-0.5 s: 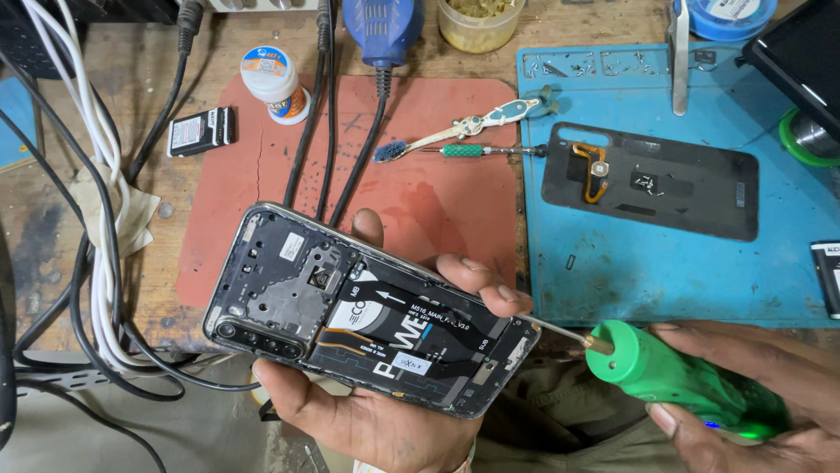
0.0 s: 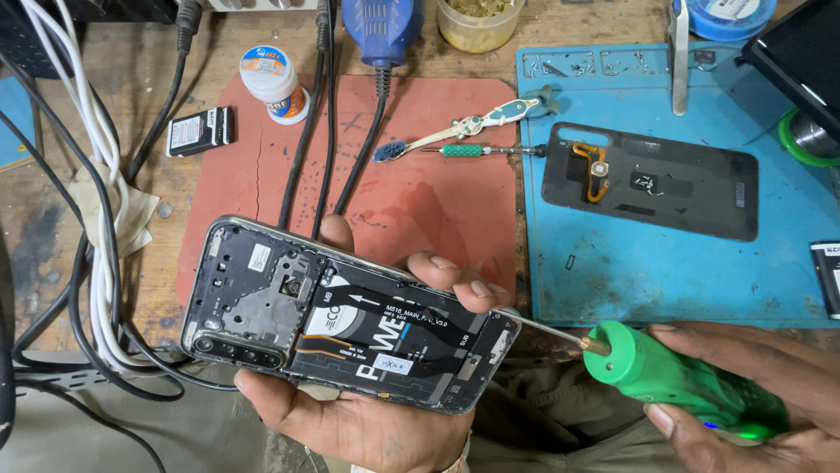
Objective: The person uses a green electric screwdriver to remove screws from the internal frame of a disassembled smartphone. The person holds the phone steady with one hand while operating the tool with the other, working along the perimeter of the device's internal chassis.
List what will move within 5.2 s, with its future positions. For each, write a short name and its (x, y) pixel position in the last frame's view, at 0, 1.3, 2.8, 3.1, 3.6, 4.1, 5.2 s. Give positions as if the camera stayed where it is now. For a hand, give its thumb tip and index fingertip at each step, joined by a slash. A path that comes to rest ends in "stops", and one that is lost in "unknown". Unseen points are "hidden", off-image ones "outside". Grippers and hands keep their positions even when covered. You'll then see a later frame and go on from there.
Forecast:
disassembled smartphone: (350, 315) (363, 318) (298, 328) (291, 332) (357, 315) (370, 310) (434, 312)
green electric screwdriver: (676, 376) (676, 375) (672, 382) (674, 380) (675, 380) (680, 380) (647, 376)
left hand: (239, 373)/(329, 235) (249, 382)/(351, 230) (190, 399)/(257, 239) (182, 409)/(255, 252) (234, 370)/(351, 227) (244, 353)/(362, 217) (327, 333)/(446, 225)

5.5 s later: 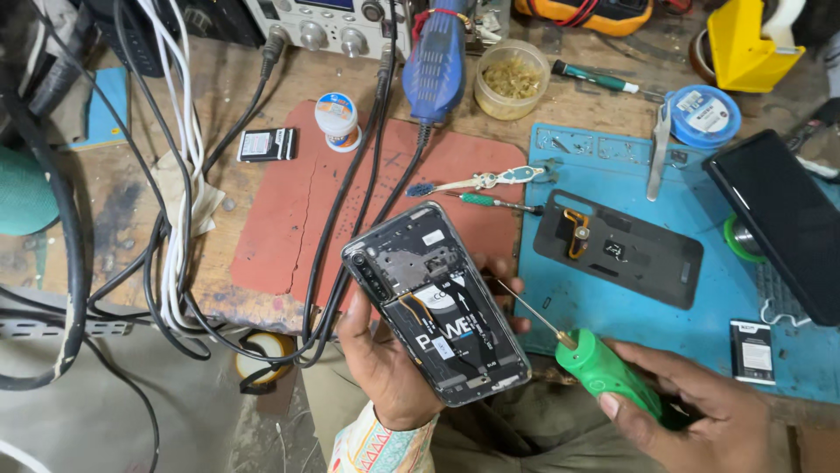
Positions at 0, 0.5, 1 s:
disassembled smartphone: (436, 304) (412, 309) (387, 298)
green electric screwdriver: (604, 373) (666, 428) (749, 409)
left hand: (347, 286)/(456, 243) (302, 298)/(422, 228) (287, 301)/(391, 229)
right hand: (619, 400)/(626, 350) (682, 443)/(657, 373) outside/(744, 471)

